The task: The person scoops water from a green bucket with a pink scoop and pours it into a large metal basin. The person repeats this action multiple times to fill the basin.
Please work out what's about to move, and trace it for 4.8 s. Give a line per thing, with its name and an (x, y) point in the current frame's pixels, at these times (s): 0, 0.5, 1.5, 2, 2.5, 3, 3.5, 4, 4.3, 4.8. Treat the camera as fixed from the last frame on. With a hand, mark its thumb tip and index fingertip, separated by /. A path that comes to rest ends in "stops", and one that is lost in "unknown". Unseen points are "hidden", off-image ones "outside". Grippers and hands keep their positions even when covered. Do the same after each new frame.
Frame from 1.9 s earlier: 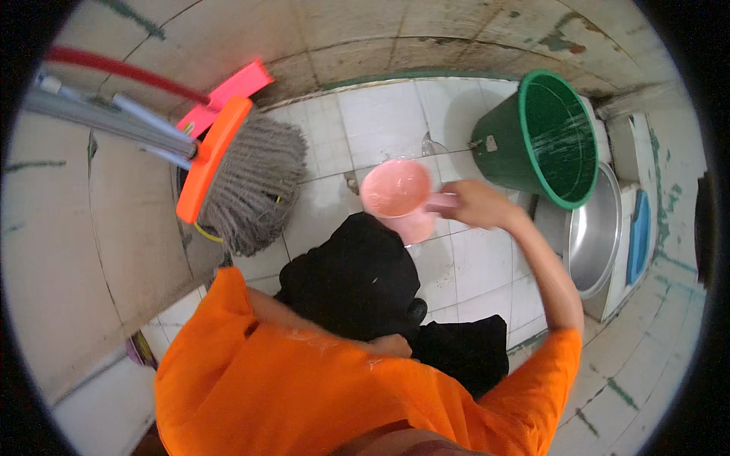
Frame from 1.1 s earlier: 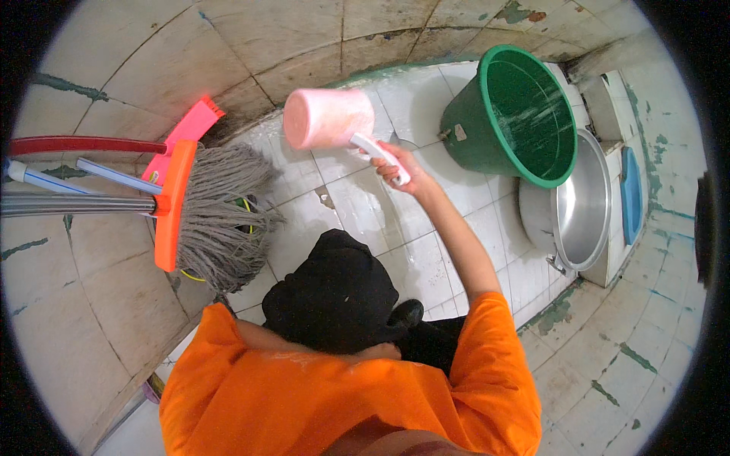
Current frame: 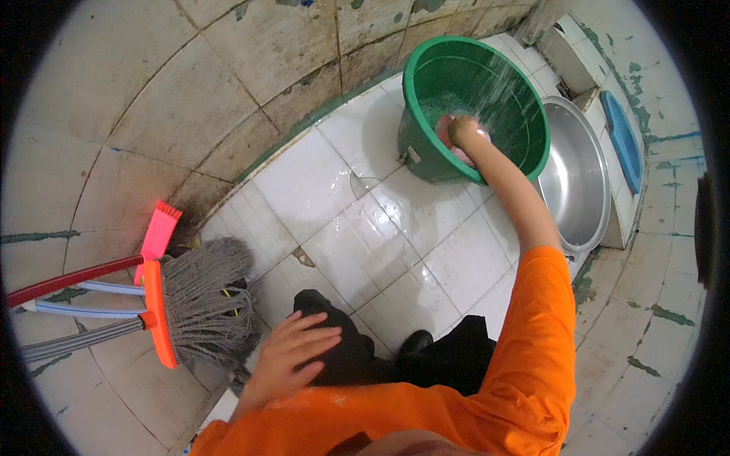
pink plastic water scoop: (454, 137) (437, 120) (507, 136) (368, 297) (435, 325) (482, 349) (505, 352) (526, 354) (576, 271) (502, 108)
left hand: (326, 366)/(335, 341) (295, 386)/(296, 368) (306, 422)/(301, 398) (304, 420)/(299, 395) (340, 401)/(335, 391) (394, 420)/(405, 405) (398, 414)/(406, 396) (407, 412)/(412, 393) (406, 406)/(419, 389) (468, 178)/(465, 160)
right hand: (458, 134)/(461, 130) (454, 135)/(461, 131) (578, 165)/(565, 151) (409, 311)/(401, 301) (464, 336)/(461, 331) (481, 393)/(486, 386) (490, 389)/(490, 397) (553, 342)/(557, 353) (614, 284)/(614, 295) (533, 145)/(532, 136)

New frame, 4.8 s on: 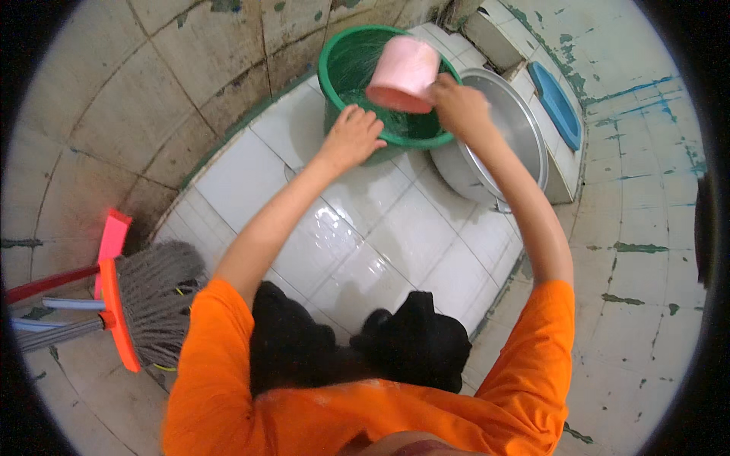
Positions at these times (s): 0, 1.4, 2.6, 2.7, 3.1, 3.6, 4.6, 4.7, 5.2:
pink plastic water scoop: (405, 75) (416, 75) (389, 281) (412, 278) (453, 310) (482, 334) (517, 133) (470, 104) (373, 112)
left hand: (382, 144)/(376, 128) (320, 174)/(317, 150) (321, 390)/(315, 371) (320, 387)/(314, 368) (325, 378)/(318, 359) (339, 359)/(332, 339) (330, 378)/(324, 357) (329, 381)/(322, 359) (321, 350)/(319, 329)
right hand: (440, 103)/(438, 95) (433, 99)/(432, 101) (422, 288)/(412, 292) (440, 290)/(433, 297) (462, 333)/(462, 336) (511, 319)/(514, 323) (572, 148)/(576, 161) (521, 110)/(531, 106) (384, 116)/(387, 112)

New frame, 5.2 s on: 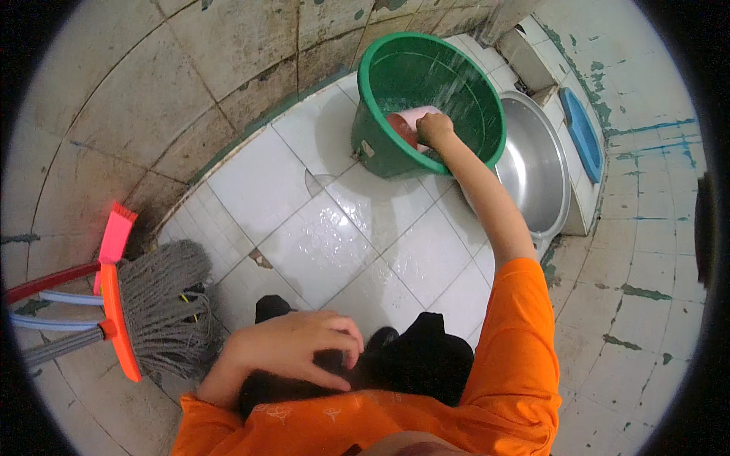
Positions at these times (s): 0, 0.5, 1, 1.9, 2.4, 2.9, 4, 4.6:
pink plastic water scoop: (412, 127) (407, 131) (398, 121) (564, 258) (528, 334) (550, 311) (488, 288) (428, 121)
left hand: (344, 386)/(343, 364) (334, 362)/(325, 341) (337, 419)/(321, 402) (343, 407)/(337, 395) (351, 391)/(344, 376) (351, 395)/(346, 379) (353, 403)/(343, 382) (342, 373)/(333, 354)
right hand: (423, 133)/(426, 129) (414, 145)/(415, 141) (423, 141)/(431, 148) (591, 310)/(582, 312) (551, 323)/(550, 330) (573, 313)/(571, 320) (522, 271)/(529, 281) (446, 133)/(448, 129)

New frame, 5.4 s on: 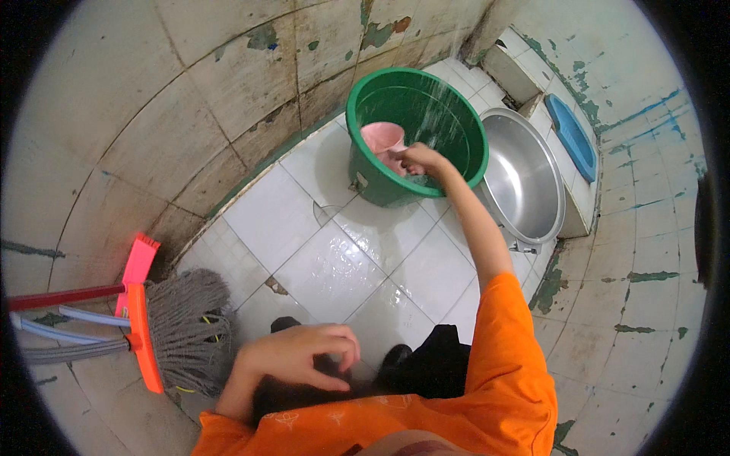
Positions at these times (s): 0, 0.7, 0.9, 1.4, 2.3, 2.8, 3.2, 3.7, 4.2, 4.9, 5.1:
pink plastic water scoop: (383, 145) (407, 194) (420, 223) (407, 272) (374, 262) (374, 272) (370, 277) (369, 273) (396, 252) (415, 147) (399, 138)
large metal basin: (513, 179) (513, 179) (513, 179) (513, 179) (513, 179) (517, 185) (517, 195) (513, 213) stops
left hand: (346, 386)/(340, 369) (345, 427)/(339, 413) (350, 421)/(346, 408) (358, 414)/(351, 401) (399, 273)/(398, 255) (394, 274)/(397, 254) (389, 277)/(393, 253) (394, 276)/(389, 256) (410, 277)/(411, 265) (419, 191)/(410, 162) (423, 194)/(415, 169)
right hand: (402, 158)/(404, 162) (535, 141)/(524, 141) (509, 238)/(498, 218) (457, 262)/(448, 268) (473, 232)/(478, 223) (494, 228)/(503, 223) (494, 242)/(502, 239) (490, 267)/(500, 265) (492, 262)/(486, 252) (431, 154)/(435, 153) (416, 153)/(418, 153)

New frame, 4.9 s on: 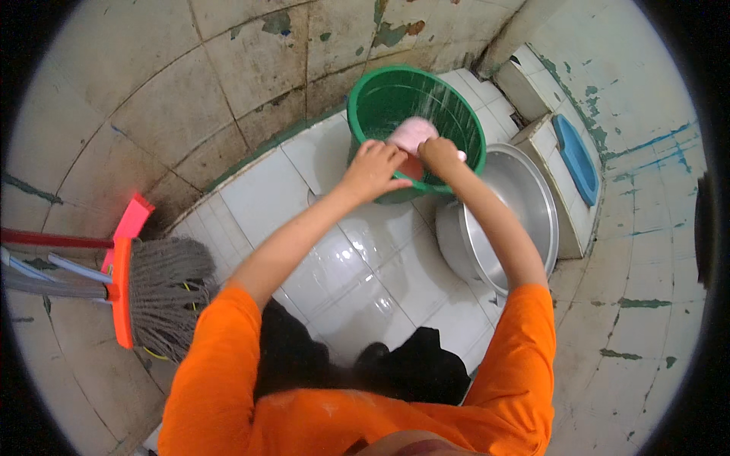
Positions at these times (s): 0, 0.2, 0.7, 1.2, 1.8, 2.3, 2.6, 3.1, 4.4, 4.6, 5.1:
pink plastic water scoop: (412, 145) (399, 137) (398, 119) (397, 85) (282, 224) (262, 251) (253, 220) (425, 76) (387, 144) (416, 123) (502, 284)
left hand: (409, 185)/(404, 156) (413, 188)/(408, 163) (415, 186)/(414, 156) (339, 396)/(330, 373) (337, 397)/(333, 384) (340, 389)/(335, 375) (338, 384)/(333, 374) (321, 377)/(316, 372) (294, 379)/(298, 367) (290, 396)/(296, 384) (304, 369)/(311, 359)
right hand: (427, 154)/(431, 153) (413, 154)/(415, 153) (411, 158)/(409, 158) (453, 112)/(447, 110) (309, 236)/(308, 221) (295, 268)/(288, 257) (303, 244)/(282, 236) (439, 129)/(446, 107) (403, 161)/(414, 169) (434, 144)/(443, 158) (510, 333)/(507, 328)

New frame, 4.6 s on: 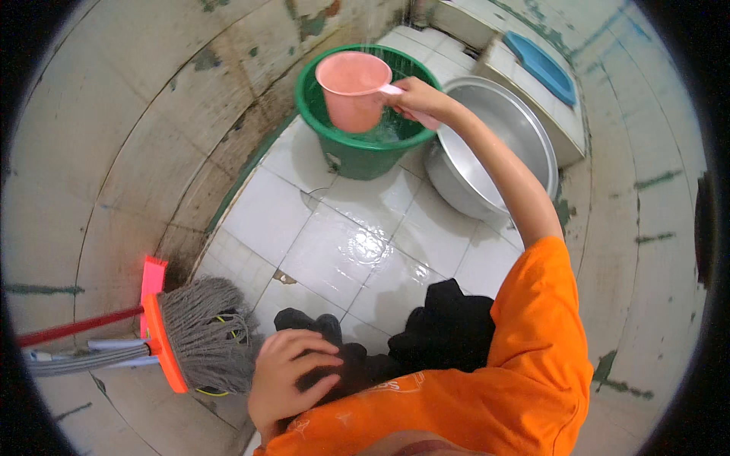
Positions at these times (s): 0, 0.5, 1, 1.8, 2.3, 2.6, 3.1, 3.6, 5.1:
pink plastic water scoop: (354, 90) (493, 197) (524, 303) (592, 230) (396, 74) (374, 128) (367, 134) (347, 115) (506, 305)
left hand: (333, 379)/(334, 365) (338, 349)/(341, 337) (354, 333)/(353, 321) (398, 360)/(394, 348) (394, 377)/(395, 361) (380, 354)/(388, 342) (368, 349)/(382, 334) (390, 391)/(400, 380) (395, 384)/(396, 375)
right hand: (378, 101)/(394, 109) (524, 242)/(522, 239) (541, 292)/(543, 294) (602, 210)/(606, 198) (426, 87)/(440, 85) (375, 129)/(378, 127) (362, 145)/(354, 132) (365, 118)/(383, 122) (532, 319)/(533, 314)

